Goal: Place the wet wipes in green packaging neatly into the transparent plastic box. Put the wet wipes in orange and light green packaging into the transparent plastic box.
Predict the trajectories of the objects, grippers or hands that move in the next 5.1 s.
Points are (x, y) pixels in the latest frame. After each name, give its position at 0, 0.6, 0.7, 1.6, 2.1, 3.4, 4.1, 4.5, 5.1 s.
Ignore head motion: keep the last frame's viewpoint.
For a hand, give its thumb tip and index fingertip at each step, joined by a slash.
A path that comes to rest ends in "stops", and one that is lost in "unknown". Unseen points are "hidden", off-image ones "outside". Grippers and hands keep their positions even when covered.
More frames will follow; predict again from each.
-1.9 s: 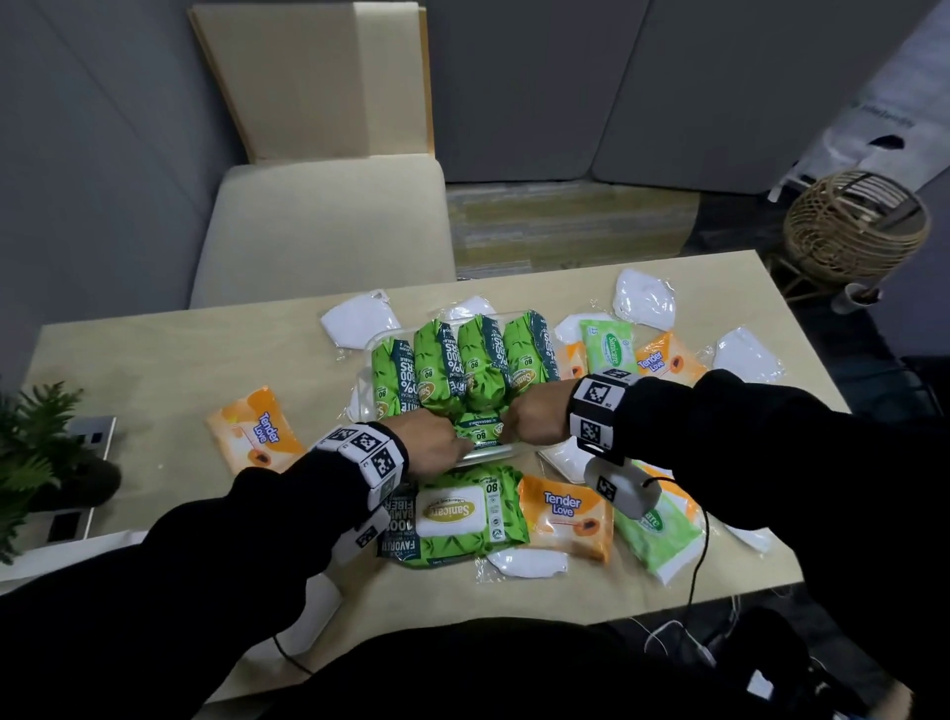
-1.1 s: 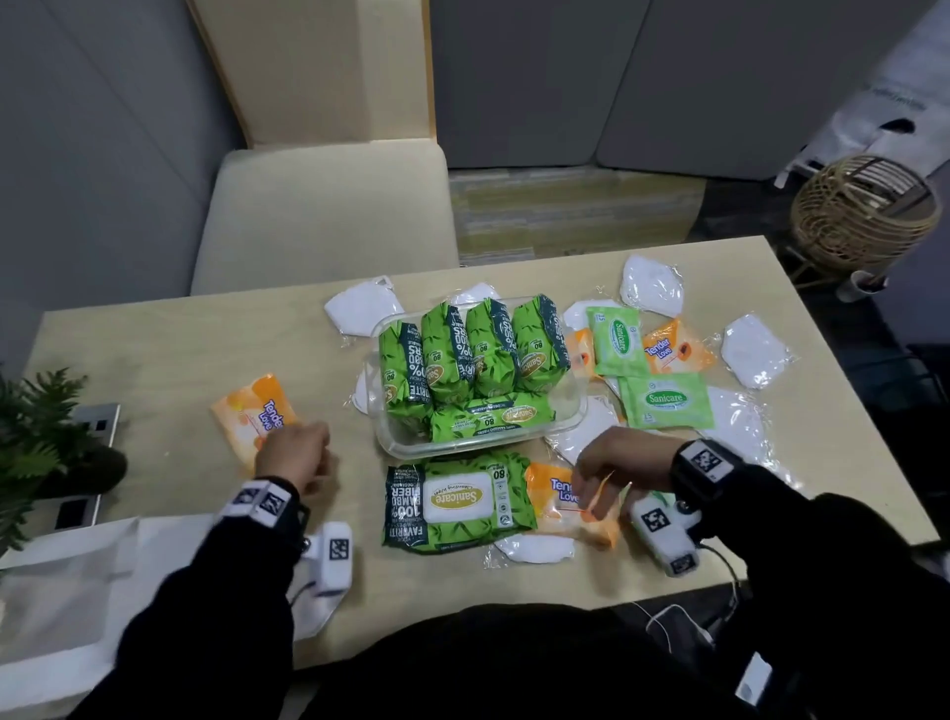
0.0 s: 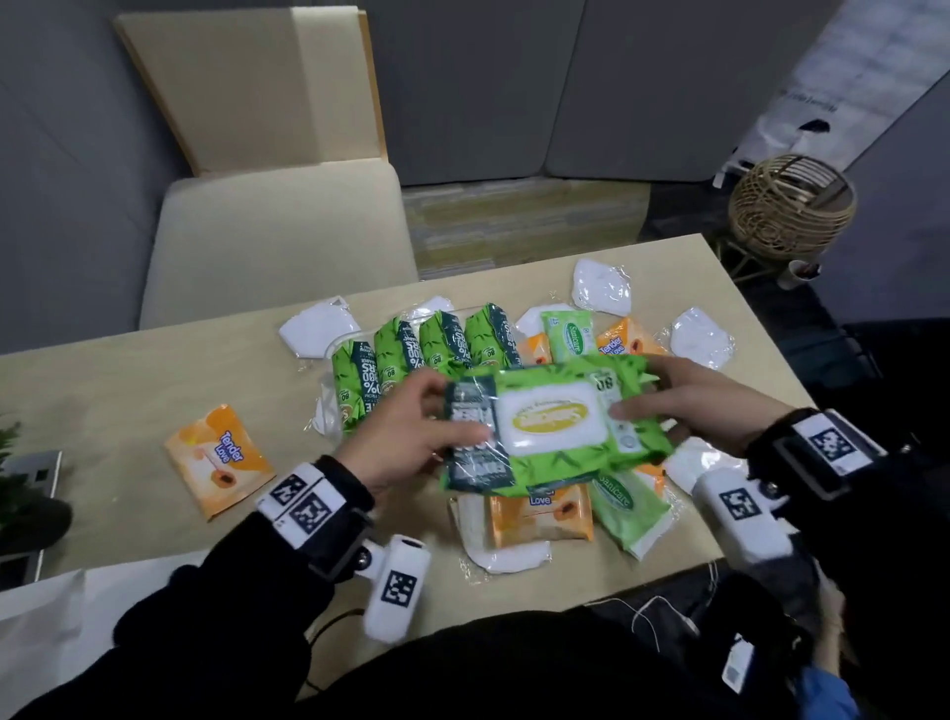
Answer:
large green Sanicare wipes pack: (552, 423) (445, 407) (440, 409) (447, 397) (429, 342) stops
orange Tender Love wipes pack: (218, 459) (218, 459) (218, 459) (218, 459) (218, 459) (218, 459) (218, 459) (305, 456) (347, 223)
orange Tender Love wipes pack: (540, 514) (540, 514) (540, 514) (540, 514) (540, 514) (540, 514) (540, 514) (533, 508) (602, 406)
left hand: (494, 433)/(466, 397) (404, 442)/(378, 399) (404, 427)/(395, 389) (409, 425)/(412, 384) (386, 325)/(356, 304) (345, 364)/(325, 333) (305, 483)/(290, 481) (338, 485)/(253, 463) (294, 255)/(280, 244)
right hand: (611, 420)/(599, 381) (488, 408)/(478, 367) (487, 397)/(478, 382) (491, 402)/(471, 363) (464, 307)/(474, 279) (474, 378)/(495, 298) (559, 451)/(554, 444) (543, 520)/(536, 475) (604, 405)/(601, 403)

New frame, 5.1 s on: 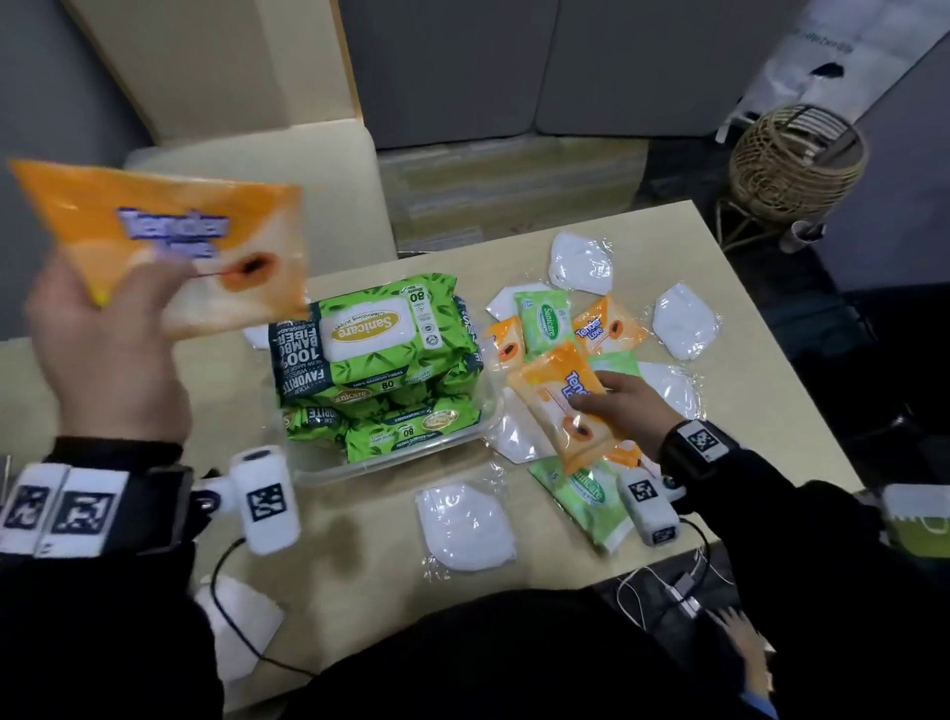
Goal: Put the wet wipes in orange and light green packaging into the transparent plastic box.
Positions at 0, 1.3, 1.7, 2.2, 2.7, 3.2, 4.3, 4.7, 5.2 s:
orange Tender Love wipes pack: (171, 245) (712, 316) (714, 329) (790, 308) (745, 300) (705, 286) (746, 290) (750, 299) (799, 282)
orange Tender Love wipes pack: (506, 341) (530, 351) (557, 366) hidden hidden hidden hidden hidden hidden
orange Tender Love wipes pack: (611, 447) (611, 447) (611, 447) (611, 447) (611, 447) (611, 447) (608, 455) (652, 402) (607, 409)
left hand: (181, 261)/(170, 245) (535, 391)/(509, 349) (544, 381)/(522, 360) (621, 390)/(636, 380) (580, 395)/(569, 368) (565, 391)/(555, 363) (567, 346)/(571, 345) (561, 366)/(568, 363) (569, 352)/(576, 352)
right hand: (571, 400)/(569, 397) (647, 368)/(645, 362) (644, 383)/(643, 376) (636, 386)/(637, 382) (648, 316)/(644, 315) (661, 312)/(665, 310) (620, 445)/(633, 430) (660, 374)/(653, 368) (656, 331)/(622, 278)

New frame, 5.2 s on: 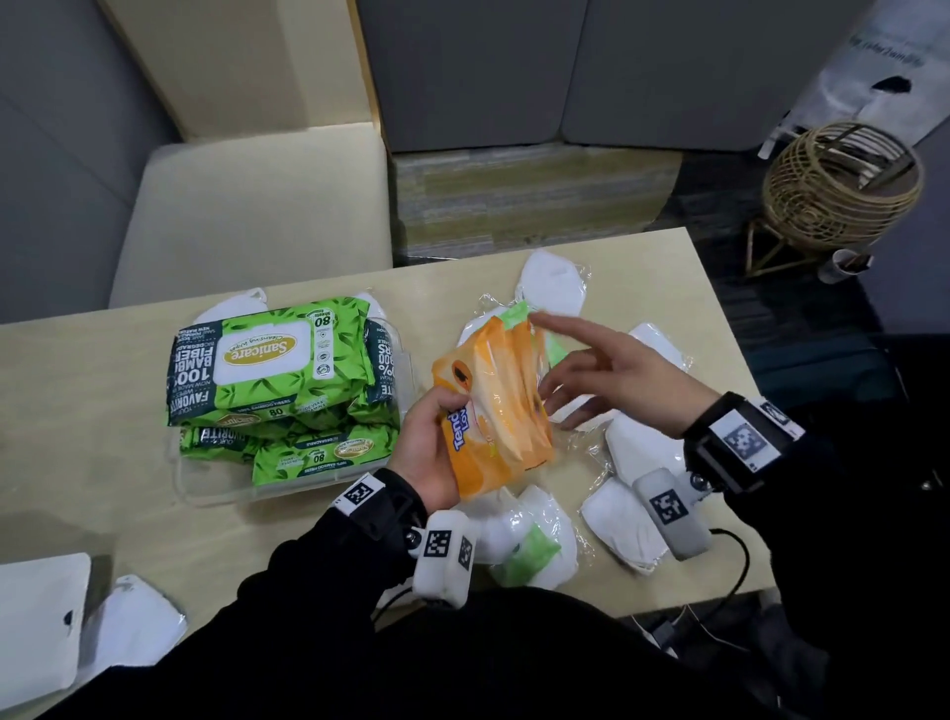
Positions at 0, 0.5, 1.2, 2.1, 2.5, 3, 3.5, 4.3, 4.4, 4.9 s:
orange Tender Love wipes pack: (493, 408) (453, 359) (449, 396) (481, 412) (446, 502) (422, 512) (398, 505) (395, 510) (393, 511) (384, 513)
orange Tender Love wipes pack: (526, 456) (484, 457) (530, 439) (535, 479) hidden hidden hidden hidden hidden hidden
left hand: (473, 396)/(499, 392) (436, 349)/(469, 338) (451, 393)/(440, 357) (458, 431)/(487, 373) (408, 530)/(436, 454) (405, 545)/(415, 477) (355, 535)/(368, 483) (366, 534)/(367, 478) (363, 536)/(365, 479) (366, 538)/(358, 489)
right hand: (563, 384)/(530, 323) (536, 401)/(541, 359) (513, 400)/(512, 401) (512, 404)/(521, 411) (437, 420)/(427, 490) (421, 553)/(410, 488) (415, 536)/(406, 478) (399, 533)/(400, 487) (398, 535)/(394, 482) (387, 536)/(387, 499)

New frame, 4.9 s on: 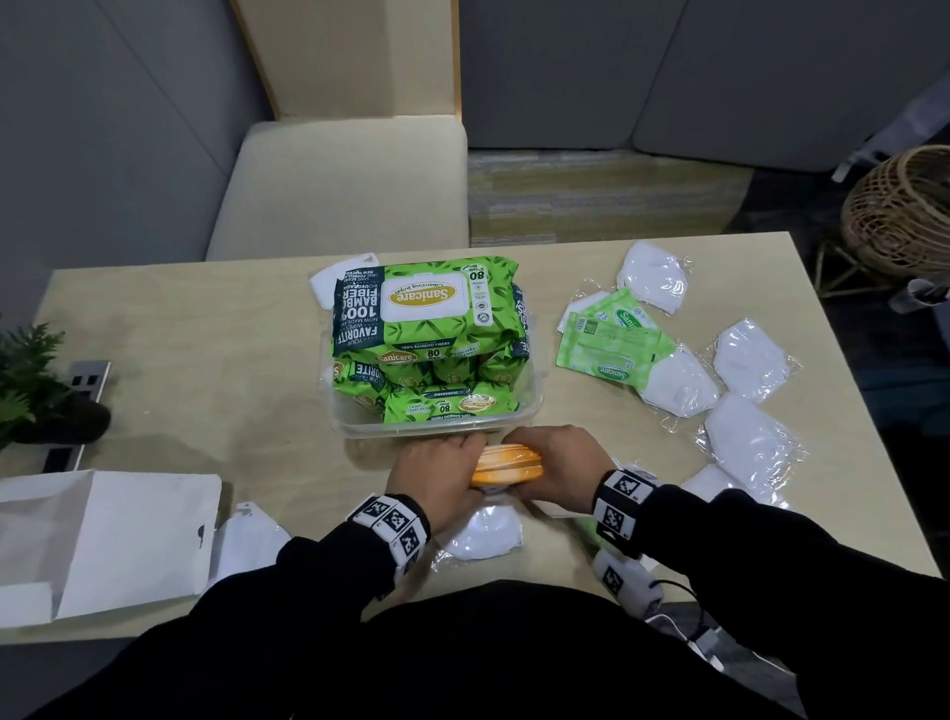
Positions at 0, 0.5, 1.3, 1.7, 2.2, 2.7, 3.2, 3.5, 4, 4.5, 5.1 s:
orange Tender Love wipes pack: (506, 466) (513, 384) (477, 365) (477, 364) (484, 372) (486, 368) (483, 373) stops
small light green wipes pack: (613, 528) (613, 528) (613, 528) (613, 528) (613, 528) (613, 528) (613, 528) (613, 528) (616, 525) (650, 425) (606, 381)
white mask package: (562, 482) (562, 482) (562, 482) (562, 482) (562, 482) (562, 482) (562, 482) (562, 482) (593, 480) (564, 415) hidden
left hand: (484, 489)/(477, 443) (499, 453)/(463, 354) (456, 399)/(435, 340) (466, 405)/(439, 332) (480, 412)/(421, 332) (458, 403)/(439, 369) (468, 410)/(432, 390) (487, 462)/(451, 472) (566, 484)/(590, 463) (629, 433)/(594, 392) (619, 381)/(605, 368)
right hand: (508, 488)/(505, 455) (541, 436)/(548, 393) (496, 414)/(519, 348) (511, 411)/(528, 348) (503, 398)/(507, 363) (514, 388)/(520, 358) (510, 401)/(522, 365) (597, 388)/(601, 376) (624, 514)/(637, 495) (681, 432)/(685, 419) (654, 336)/(661, 346)

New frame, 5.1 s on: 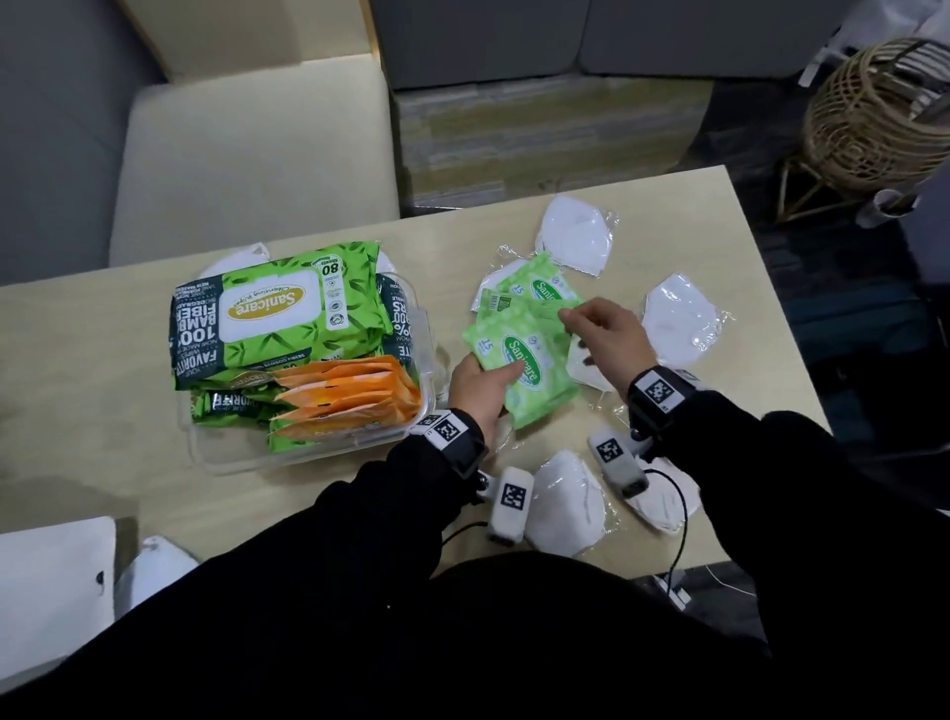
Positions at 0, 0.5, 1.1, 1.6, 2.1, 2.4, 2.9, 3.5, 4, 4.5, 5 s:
small light green wipes pack: (520, 365) (498, 379) (496, 381) (522, 375) (506, 400) (508, 398) (531, 390) (461, 397) (120, 451) (155, 390) (95, 406)
small light green wipes pack: (531, 312) (530, 330) (530, 313) (562, 371) hidden hidden hidden hidden hidden hidden hidden
small light green wipes pack: (539, 284) (539, 284) (539, 284) (539, 284) (539, 307) (532, 308) hidden hidden hidden hidden hidden
left hand: (527, 368)/(516, 352) (506, 383)/(501, 373) (499, 379)/(492, 369) (524, 362)/(498, 353) (509, 406)/(486, 370) (505, 410)/(497, 379) (530, 400)/(509, 368) (469, 391)/(417, 282) (36, 334)/(29, 319) (195, 347)/(222, 328) (37, 372)/(19, 265)
right hand: (560, 316)/(570, 325) (555, 333)/(563, 291) (552, 321)/(545, 302) (555, 349)/(540, 364) (539, 315)/(568, 297) (532, 327)/(537, 317) (528, 413)/(528, 376) (474, 402)/(452, 356) (187, 443)/(191, 386) (219, 396)/(225, 343) (161, 437)/(210, 359)

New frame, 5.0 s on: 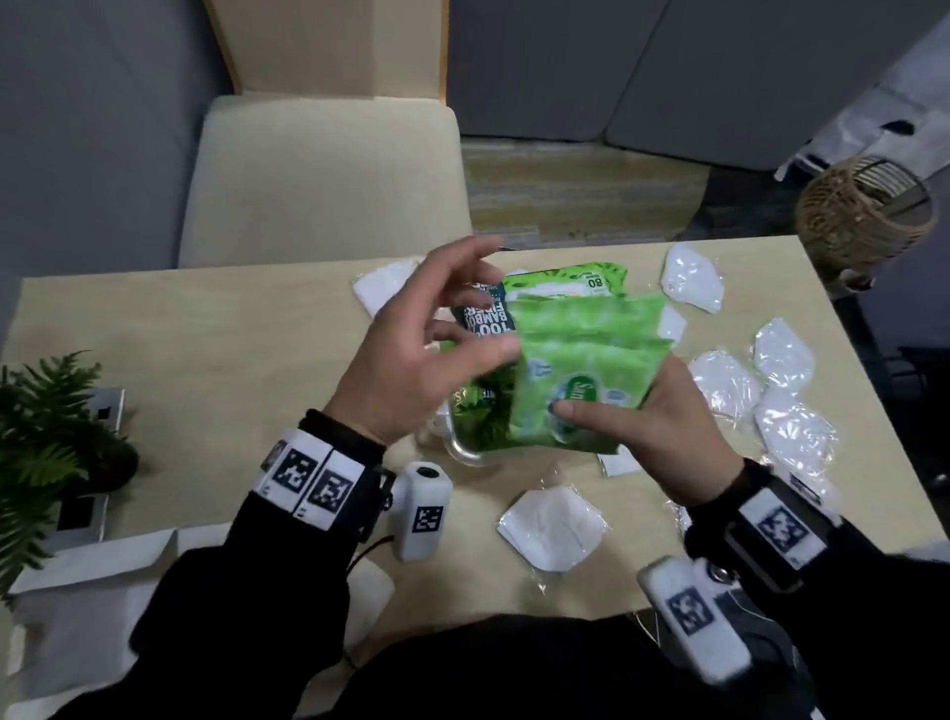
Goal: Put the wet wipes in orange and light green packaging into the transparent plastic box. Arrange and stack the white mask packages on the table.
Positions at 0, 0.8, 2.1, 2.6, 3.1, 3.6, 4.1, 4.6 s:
small light green wipes pack: (583, 371) (538, 392) (535, 411) stops
white mask package: (552, 528) (552, 528) (552, 528) (590, 527) (686, 469) (727, 438) (757, 437) (733, 443)
white mask package: (710, 512) (710, 512) (710, 512) (706, 510) (745, 452) (777, 442) (775, 444) (753, 448)
left hand: (509, 340)/(493, 247) (533, 396)/(532, 354) (633, 535)/(637, 511) (583, 529)/(600, 484) (692, 453)/(685, 437) (716, 417)/(721, 410) (777, 446)/(790, 428) (746, 419)/(702, 390)
right hand: (561, 409)/(572, 346) (556, 415)/(565, 351) (699, 415)/(703, 400) (725, 520)/(712, 455) (777, 462)/(779, 446) (806, 417)/(801, 413) (778, 409)/(750, 417) (769, 437)/(756, 416)

